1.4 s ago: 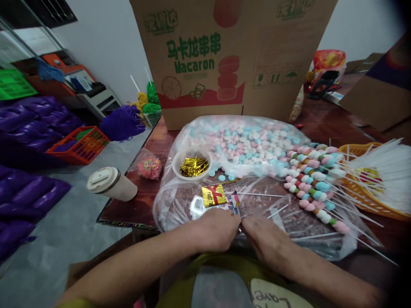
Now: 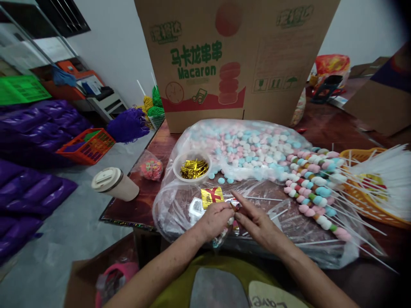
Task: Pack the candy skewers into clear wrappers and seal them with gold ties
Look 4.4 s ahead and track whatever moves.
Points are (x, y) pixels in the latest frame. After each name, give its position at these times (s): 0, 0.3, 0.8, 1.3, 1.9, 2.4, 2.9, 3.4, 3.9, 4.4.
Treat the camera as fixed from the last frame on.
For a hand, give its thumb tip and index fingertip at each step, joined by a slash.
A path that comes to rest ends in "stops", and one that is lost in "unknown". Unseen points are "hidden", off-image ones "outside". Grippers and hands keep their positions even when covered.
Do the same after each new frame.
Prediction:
wrapped candy skewer: (223, 233) (221, 241) (218, 241) (236, 204) (234, 185) hidden hidden hidden hidden hidden
left hand: (233, 212)/(234, 220) (235, 219)/(234, 227) (231, 225)/(236, 224) (234, 200)/(226, 191) (239, 204)/(246, 212) (268, 253)/(260, 256) (226, 204)/(225, 201) (225, 215)/(224, 213) stops
right hand: (236, 214)/(230, 193) (236, 217)/(229, 194) (232, 228)/(232, 237) (246, 206)/(244, 211) (231, 209)/(235, 223) unknown

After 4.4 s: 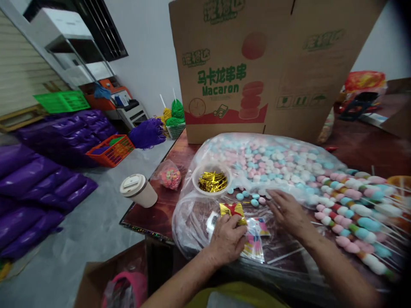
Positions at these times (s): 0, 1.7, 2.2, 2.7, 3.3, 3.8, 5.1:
clear printed wrapper: hidden hidden hidden hidden (255, 227) (280, 233) (286, 256)
left hand: (245, 238)/(245, 233) outside unknown

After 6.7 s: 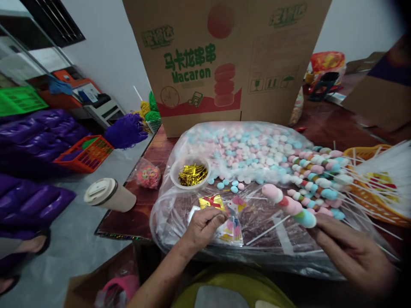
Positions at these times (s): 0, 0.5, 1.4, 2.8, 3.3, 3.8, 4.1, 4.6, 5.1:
candy skewer with blue end: (290, 205) (289, 213) (281, 217) (279, 218) (263, 230) (250, 230) (240, 227) (237, 234) (229, 236)
clear printed wrapper: (232, 208) (238, 214) (237, 218) (236, 224) (242, 229) (252, 230) (243, 227) (243, 231) (231, 231)
left hand: (223, 218)/(227, 223) (223, 224)/(231, 225) (221, 227)/(228, 229) (221, 230)/(223, 238) (232, 228)/(228, 233) (268, 254)/(253, 239) (264, 245)/(255, 238) (243, 229)/(243, 234) (237, 216)/(235, 229)
right hand: (312, 232)/(300, 221) (330, 234)/(313, 221) (332, 234)/(308, 218) (336, 234)/(308, 219) (318, 242)/(293, 233) unknown

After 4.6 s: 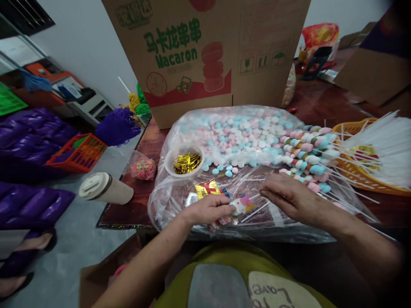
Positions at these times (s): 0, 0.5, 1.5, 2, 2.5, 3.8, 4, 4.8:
candy skewer with blue end: (230, 212) (223, 215) hidden hidden (163, 224) (213, 229) (212, 232) (216, 212)
clear printed wrapper: (235, 209) (225, 211) hidden hidden (163, 222) (213, 229) (212, 232) (216, 212)
left hand: (235, 207)/(235, 212) (229, 197)/(228, 209) (201, 219)/(202, 229) (186, 226)/(190, 223) (164, 202)/(170, 209) (220, 201)/(223, 206) (221, 210)/(223, 214) (170, 180)/(216, 187)
right hand: (264, 193)/(270, 201) (247, 192)/(245, 189) unknown

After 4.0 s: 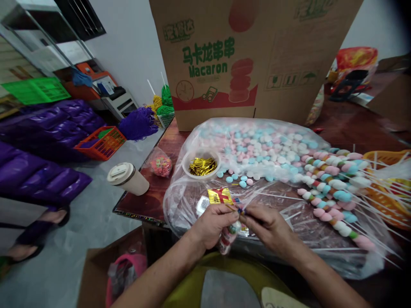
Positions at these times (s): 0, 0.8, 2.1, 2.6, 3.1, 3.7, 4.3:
candy skewer with blue end: (228, 236) (232, 217) (252, 202) hidden hidden hidden hidden
clear printed wrapper: (228, 236) (232, 217) (252, 202) hidden hidden hidden hidden
clear printed wrapper: hidden hidden hidden (238, 215) (236, 215) (267, 222) (283, 225)
left hand: (241, 216)/(240, 220) (197, 179)/(237, 193) (249, 213)/(251, 224) (236, 201)/(236, 201) (235, 208)/(234, 207) (269, 228)/(257, 220) (277, 232)/(267, 229)
right hand: (241, 218)/(236, 212) (254, 219)/(253, 228) (238, 225)/(244, 245) unknown

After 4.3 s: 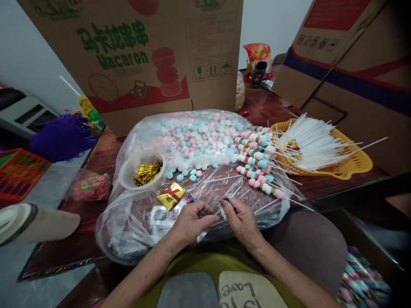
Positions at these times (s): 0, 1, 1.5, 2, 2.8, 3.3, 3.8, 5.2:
candy skewer with pink ends: (266, 188) (267, 189) hidden hidden (209, 211) (203, 228) (204, 225) (195, 227)
clear printed wrapper: (218, 210) (198, 203) (177, 213) (174, 217) (183, 221) (196, 233) (199, 228) (190, 229)
left hand: (218, 218)/(211, 218) (191, 215)/(194, 221) (166, 225)/(174, 224) (162, 228)/(168, 227) (191, 233)/(189, 211) (215, 256)/(210, 237) (205, 243)/(206, 229) (198, 204)/(204, 203)
right hand: (223, 203)/(232, 217) (269, 194)/(278, 202) unknown

